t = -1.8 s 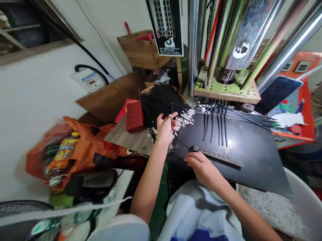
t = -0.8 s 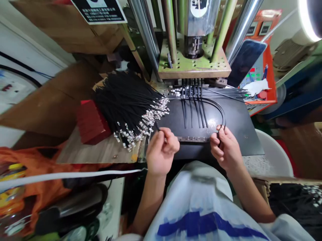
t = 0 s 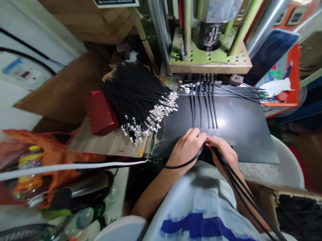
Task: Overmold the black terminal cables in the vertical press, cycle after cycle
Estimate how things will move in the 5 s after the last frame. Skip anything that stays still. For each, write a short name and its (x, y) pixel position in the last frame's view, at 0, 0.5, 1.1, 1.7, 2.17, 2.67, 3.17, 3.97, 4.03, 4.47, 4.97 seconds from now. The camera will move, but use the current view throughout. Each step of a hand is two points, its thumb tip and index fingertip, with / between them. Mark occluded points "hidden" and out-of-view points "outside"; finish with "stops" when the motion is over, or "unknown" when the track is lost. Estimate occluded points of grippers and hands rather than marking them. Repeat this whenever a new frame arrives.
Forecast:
slotted metal jig bar: (204, 141) (201, 142) (200, 140) (206, 138) (206, 140) (204, 148) (205, 144) (202, 140) (201, 140) (205, 140) (205, 140)
slotted metal jig bar: hidden hidden (204, 67) (204, 67) (204, 67) (204, 67) (207, 65) (206, 66) (207, 66) (207, 65) (201, 77)
bunch of black terminal cables: (221, 163) (215, 161) (215, 164) (215, 160) (214, 159) (214, 169) (215, 163) (207, 154) (207, 155) stops
left hand: (200, 140)/(203, 146) (154, 130)/(154, 132) (171, 134)/(172, 132) (193, 140)/(198, 141) (194, 142)/(199, 144) (181, 113)/(181, 104) (202, 69)/(201, 72) (201, 59)/(200, 55) (202, 60)/(201, 55) (232, 85)/(229, 85) (196, 63)/(191, 61)
right hand: (212, 147)/(205, 146) (212, 144)/(208, 143) (212, 142)/(209, 141) (223, 144)/(220, 147) (223, 142)/(217, 145) (174, 113)/(175, 113) (228, 142)/(229, 144) (220, 139)/(218, 142) (220, 138)/(218, 141) (278, 211)/(258, 197) (258, 148)/(246, 146)

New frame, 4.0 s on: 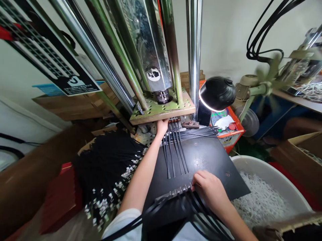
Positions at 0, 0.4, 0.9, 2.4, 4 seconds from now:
slotted metal jig bar: (178, 192) (181, 191) (181, 191) (181, 191) (175, 121)
slotted metal jig bar: (172, 121) (169, 123) (169, 129) (181, 158) (187, 176)
bunch of black terminal cables: (186, 210) (188, 213) (188, 213) (188, 213) (179, 147)
left hand: (168, 118)/(166, 114) (191, 131)/(191, 131) (163, 121)/(160, 120) (175, 161)/(174, 157) (166, 127)/(169, 122)
right hand: (196, 183)/(194, 187) outside (214, 187)/(208, 188) (189, 164)/(185, 152) (183, 122)/(179, 121)

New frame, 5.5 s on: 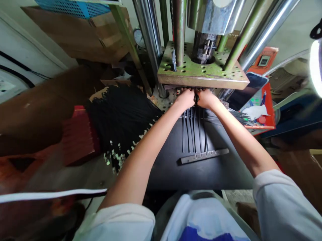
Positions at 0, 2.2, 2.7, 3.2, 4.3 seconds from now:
slotted metal jig bar: (205, 156) (205, 156) (205, 156) (205, 156) (213, 160)
bunch of black terminal cables: hidden hidden (112, 167) (168, 170) (239, 179)
left hand: (193, 97)/(195, 92) (127, 127)/(133, 131) (118, 141)/(120, 151) (212, 175)/(214, 167) (205, 170)/(212, 171)

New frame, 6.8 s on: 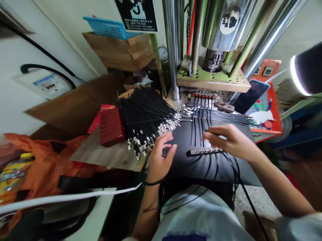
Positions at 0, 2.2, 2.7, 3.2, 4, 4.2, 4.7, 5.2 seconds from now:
slotted metal jig bar: (203, 98) (205, 98) (202, 103) (198, 109) (185, 103) (186, 103) (210, 132) (220, 135)
bunch of black terminal cables: (201, 122) (201, 122) (209, 124) (219, 127) (218, 112) (220, 112) hidden hidden
bunch of black terminal cables: (214, 171) (214, 171) (214, 171) (214, 171) (214, 171) (214, 171) (214, 171) (222, 178)
left hand: (176, 146)/(174, 137) (205, 93)/(201, 92) unknown
right hand: (203, 138)/(205, 147) (247, 115)/(243, 107) (239, 114)/(234, 109) (260, 101)/(255, 97) (214, 111)/(211, 106) (207, 115)/(206, 103) (224, 137)/(220, 134) (229, 166)/(216, 163)

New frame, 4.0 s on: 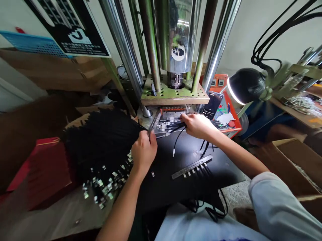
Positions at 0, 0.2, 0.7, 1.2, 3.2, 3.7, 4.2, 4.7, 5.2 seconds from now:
slotted metal jig bar: (155, 122) (157, 122) (187, 145) (196, 146) (196, 146) (190, 147) (192, 171) stops
slotted metal jig bar: (192, 167) (192, 167) (192, 167) (195, 166) (177, 113) stops
bunch of black terminal cables: (202, 187) (202, 187) (202, 187) (206, 190) (180, 139) (182, 136) (181, 137) (179, 142) (180, 138)
left hand: (153, 133)/(150, 136) (154, 134)/(152, 136) (182, 151)/(182, 148) (191, 185)/(202, 182) (169, 111)/(167, 107) (171, 115)/(173, 112) unknown
right hand: (186, 124)/(182, 120) (181, 128)/(177, 117) (200, 146)/(197, 144) (211, 174)/(199, 175) unknown

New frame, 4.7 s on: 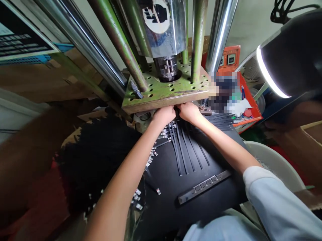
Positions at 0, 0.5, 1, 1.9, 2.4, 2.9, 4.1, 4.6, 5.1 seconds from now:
slotted metal jig bar: (205, 187) (205, 187) (205, 187) (205, 187) (205, 187) (205, 187) (205, 187) (217, 184) (213, 180)
bunch of black terminal cables: hidden hidden hidden hidden hidden (120, 209) (164, 167) (205, 224) (215, 207)
left hand: (172, 111)/(173, 109) (169, 166)/(170, 143) outside/(153, 217) (139, 216)/(140, 202) unknown
right hand: (179, 110)/(177, 108) (220, 149)/(204, 142) (250, 196)/(242, 177) (249, 191)/(241, 174) (226, 121)/(221, 120) (201, 176)/(197, 174) (209, 173)/(205, 177) (245, 194)/(239, 199) (226, 184)/(220, 188)

